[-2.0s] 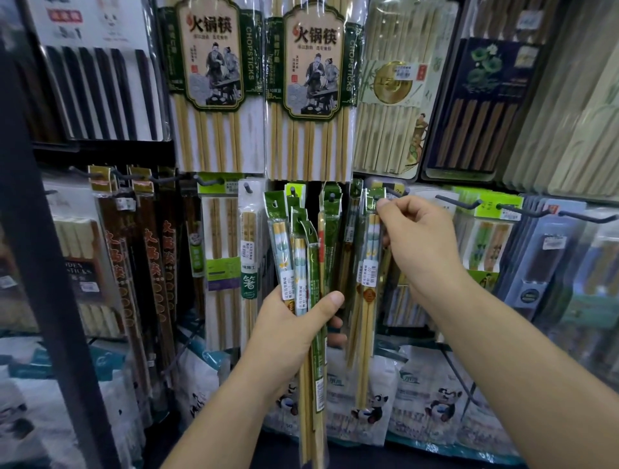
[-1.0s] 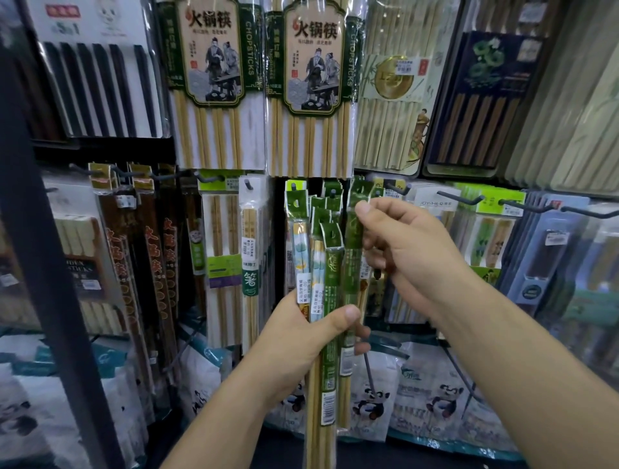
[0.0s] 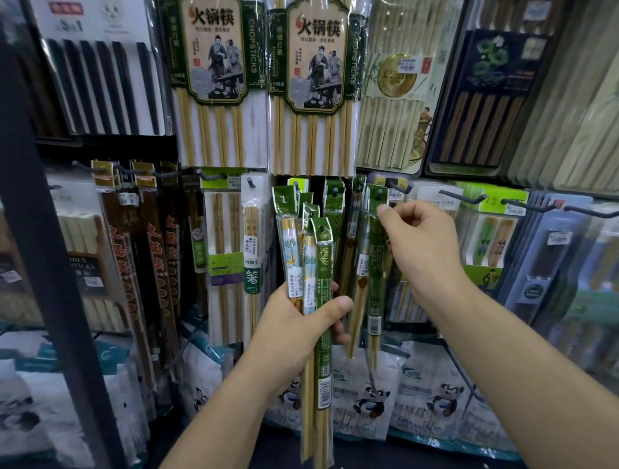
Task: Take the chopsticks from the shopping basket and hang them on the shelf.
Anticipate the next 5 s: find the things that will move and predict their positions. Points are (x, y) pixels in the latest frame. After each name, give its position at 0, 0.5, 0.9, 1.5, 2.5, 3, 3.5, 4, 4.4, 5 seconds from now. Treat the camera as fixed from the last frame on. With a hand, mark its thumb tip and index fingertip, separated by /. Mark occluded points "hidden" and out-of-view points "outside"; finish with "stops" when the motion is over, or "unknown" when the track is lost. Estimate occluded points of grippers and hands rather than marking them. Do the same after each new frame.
green-topped chopstick pack: (324, 338) (326, 342) (344, 323) (369, 299) (364, 292) hidden hidden hidden hidden hidden
green-topped chopstick pack: hidden hidden (321, 345) (322, 350) (347, 306) (354, 298) (355, 301) (372, 277) (365, 275) hidden
green-topped chopstick pack: hidden hidden hidden hidden hidden hidden hidden (319, 331) (323, 329) (378, 291)
left hand: (344, 300)/(334, 290) (353, 298)/(346, 286) (325, 277)/(328, 292) (330, 281)/(331, 289) (325, 280)/(329, 287) (326, 289)/(328, 292) (329, 290)/(331, 294) (331, 284)/(324, 295) (341, 290)/(336, 290) (325, 284)/(315, 302)
right hand: (384, 203)/(387, 225) (333, 253)/(338, 265) (367, 221)/(364, 230) (387, 192)/(379, 217) (383, 196)/(376, 218) (387, 192)/(386, 218) (385, 196)/(387, 222) (389, 204)/(393, 222) (337, 241)/(338, 257) (391, 188)/(389, 209)

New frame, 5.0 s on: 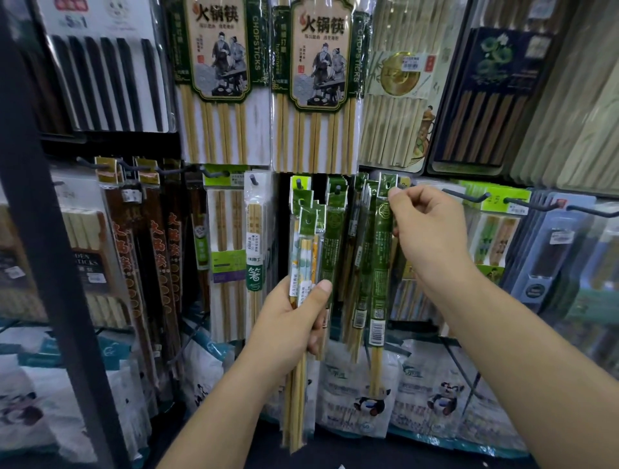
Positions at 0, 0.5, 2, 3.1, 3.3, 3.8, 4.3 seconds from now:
blue-patterned chopstick pack: (302, 324) (307, 325) (373, 292) (360, 276) (360, 276) (360, 276) hidden
orange-patterned chopstick pack: hidden (315, 325) (313, 316) (358, 286) (372, 295) (384, 299) (367, 274)
blue-patterned chopstick pack: (293, 302) (298, 306) (300, 306) (305, 306) (298, 305) (306, 310) (309, 313)
green-topped chopstick pack: hidden hidden hidden (314, 325) (307, 329) (310, 339) (310, 337)
left hand: (327, 281)/(318, 299) (309, 262)/(320, 296) (329, 276)/(328, 297) (311, 278)/(319, 287) (309, 281)/(310, 294) (319, 289)/(319, 299) (309, 274)/(325, 299)
right hand: (393, 186)/(392, 207) (388, 196)/(386, 217) (389, 193)/(386, 221) (380, 201)/(384, 230) (382, 201)/(383, 229) (391, 192)/(394, 230) (384, 204)/(392, 240)

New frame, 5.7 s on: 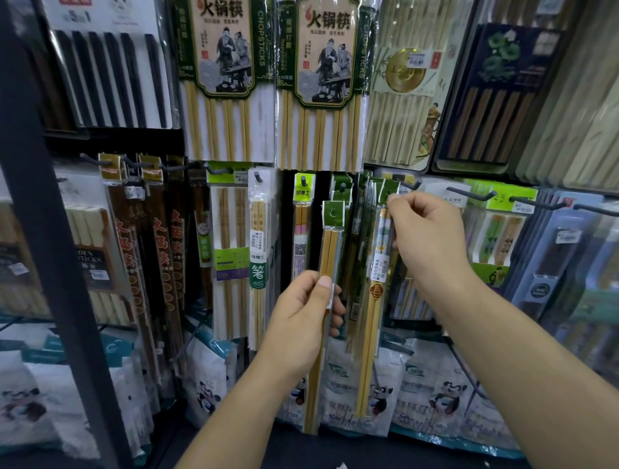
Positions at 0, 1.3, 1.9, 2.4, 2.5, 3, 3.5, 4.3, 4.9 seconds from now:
green-topped chopstick pack: (321, 314) (368, 298) (374, 274) (372, 264) (372, 264) (372, 264) hidden hidden hidden
left hand: (326, 278)/(340, 297) (379, 282)/(381, 276) (380, 272)/(369, 270) (370, 231)/(352, 229) (368, 230)/(353, 228) (368, 260)/(347, 259) outside outside outside
right hand: (395, 194)/(397, 224) (395, 183)/(390, 211) (394, 218)/(398, 229) unknown

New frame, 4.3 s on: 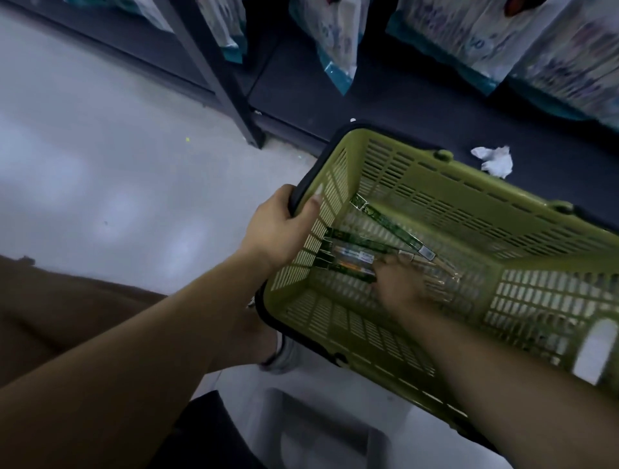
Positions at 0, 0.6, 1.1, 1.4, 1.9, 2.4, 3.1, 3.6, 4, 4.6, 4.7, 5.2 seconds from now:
blue-patterned chopstick pack: (404, 237) (404, 237) (404, 237) (404, 237) (401, 233) (398, 229) (389, 207) outside hidden hidden hidden hidden
green-topped chopstick pack: (372, 274) (369, 228) (294, 204) (302, 199) (325, 220) (322, 207) (334, 203) outside hidden hidden hidden hidden
green-topped chopstick pack: hidden (365, 237) (283, 211) (292, 204) (320, 225) (316, 212) (327, 207) outside hidden hidden hidden hidden
blue-patterned chopstick pack: (375, 259) (375, 259) (375, 259) (375, 268) (378, 228) (313, 198) (331, 187) outside hidden hidden hidden hidden
orange-patterned chopstick pack: hidden (381, 288) (381, 288) (380, 278) (370, 247) (316, 211) (324, 209) hidden hidden hidden hidden hidden
blue-patterned chopstick pack: (379, 247) (379, 247) (379, 247) (377, 270) (373, 232) (322, 197) (320, 191) hidden hidden hidden hidden hidden
left hand: (319, 192)/(311, 206) (347, 205)/(336, 197) (289, 160)/(300, 185) (305, 161)/(314, 182) (370, 196)/(342, 190) (332, 168)/(329, 187) (358, 180)/(343, 183) outside unknown
right hand: (379, 283)/(376, 261) (360, 249)/(365, 247) (373, 297)/(383, 243) (375, 275)/(377, 263) (358, 243)/(370, 244) (397, 238)/(398, 231) (391, 235)/(396, 242) outside unknown

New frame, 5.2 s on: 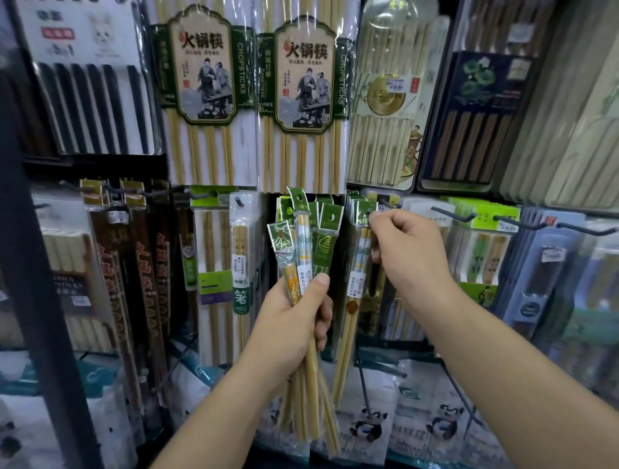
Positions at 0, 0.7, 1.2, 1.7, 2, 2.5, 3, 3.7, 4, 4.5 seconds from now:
blue-patterned chopstick pack: (353, 300) (353, 287) (353, 287) hidden hidden hidden hidden hidden hidden hidden
green-topped chopstick pack: (315, 309) (325, 314) (363, 305) (353, 310) (358, 311) (359, 294) hidden hidden hidden hidden
green-topped chopstick pack: (306, 309) (311, 318) (302, 319) (307, 319) (309, 321) (320, 321) (364, 312) (365, 296) (361, 297) hidden
blue-patterned chopstick pack: (308, 308) (317, 309) (297, 309) (299, 315) (298, 317) (308, 319) (301, 317) (313, 317) (327, 317) (359, 313)
orange-patterned chopstick pack: (302, 329) (309, 338) (293, 329) (295, 334) (292, 336) (302, 338) (295, 332) (301, 346) (309, 346) (301, 340)
left hand: (323, 275)/(321, 304) (340, 285)/(338, 299) (308, 272)/(326, 287) (314, 284)/(330, 281) (313, 286)/(325, 278) (328, 295)/(323, 292) (325, 285)/(312, 300) (319, 279)/(327, 292) (333, 289)/(339, 299) (316, 284)/(327, 304)
right hand: (374, 214)/(371, 237) (348, 231)/(344, 244) (381, 222)/(376, 242) (376, 214)/(370, 240) (375, 216)/(374, 244) (358, 236)/(350, 259) (378, 213)/(381, 245) (373, 219)/(375, 245) (360, 228)/(344, 246) (371, 213)/(364, 243)

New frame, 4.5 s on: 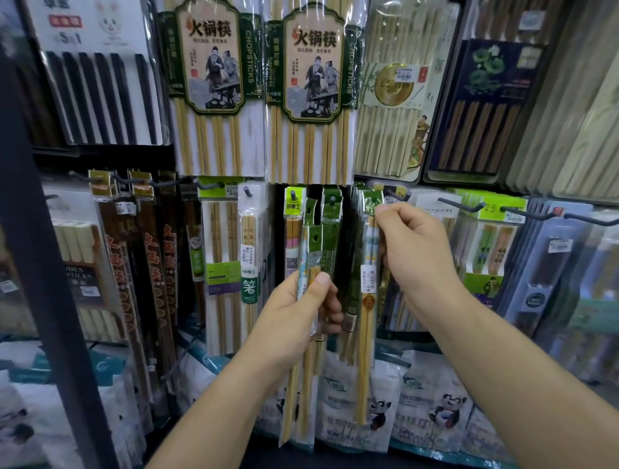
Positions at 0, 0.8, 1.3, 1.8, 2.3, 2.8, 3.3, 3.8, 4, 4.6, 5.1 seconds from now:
blue-patterned chopstick pack: (368, 302) (375, 302) (366, 286) hidden hidden hidden hidden hidden hidden hidden hidden
orange-patterned chopstick pack: (309, 329) (310, 336) (321, 340) (344, 307) (365, 289) (366, 291) (372, 293) (369, 288) (369, 288) hidden hidden
blue-patterned chopstick pack: (299, 319) (300, 317) (312, 321) (312, 311) (309, 312) (307, 314) (305, 315) (345, 315) (352, 310) (368, 297) (368, 298)
left hand: (324, 273)/(336, 293) (319, 269)/(332, 283) (333, 270)/(353, 277) (326, 270)/(349, 270) (321, 272)/(343, 271) (321, 273)/(342, 271) (309, 265)/(326, 277) (348, 279)/(352, 288) (358, 274)/(362, 286) (370, 259)/(375, 263) (370, 263)/(370, 253)
right hand: (379, 203)/(373, 233) (381, 210)/(381, 240) (343, 239)/(340, 258) (368, 216)/(365, 235) (381, 199)/(378, 221) (381, 206)/(379, 227) (381, 210)/(384, 240) (375, 227)/(364, 247) (376, 222)/(370, 239) (383, 197)/(383, 226) (384, 197)/(385, 228)

